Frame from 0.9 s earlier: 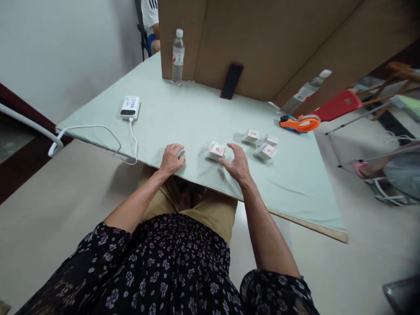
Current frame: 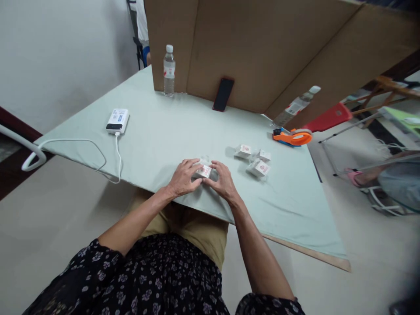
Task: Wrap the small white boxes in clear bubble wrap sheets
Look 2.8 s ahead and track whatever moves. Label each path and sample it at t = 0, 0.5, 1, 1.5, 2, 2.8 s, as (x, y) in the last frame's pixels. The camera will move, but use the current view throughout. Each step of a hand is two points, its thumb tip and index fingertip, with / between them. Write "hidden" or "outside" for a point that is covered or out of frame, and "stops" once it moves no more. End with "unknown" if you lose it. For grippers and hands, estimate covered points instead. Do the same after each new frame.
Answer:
left hand: (199, 180)/(203, 169) (204, 176)/(207, 168) (206, 173)/(209, 166) (206, 173)/(206, 162) (207, 172)/(206, 152) (206, 172)/(207, 154)
right hand: (203, 179)/(208, 167) (210, 161)/(208, 154) (210, 158)/(207, 152) (210, 163)/(205, 157) (209, 165)/(202, 159) (215, 176)/(206, 163)

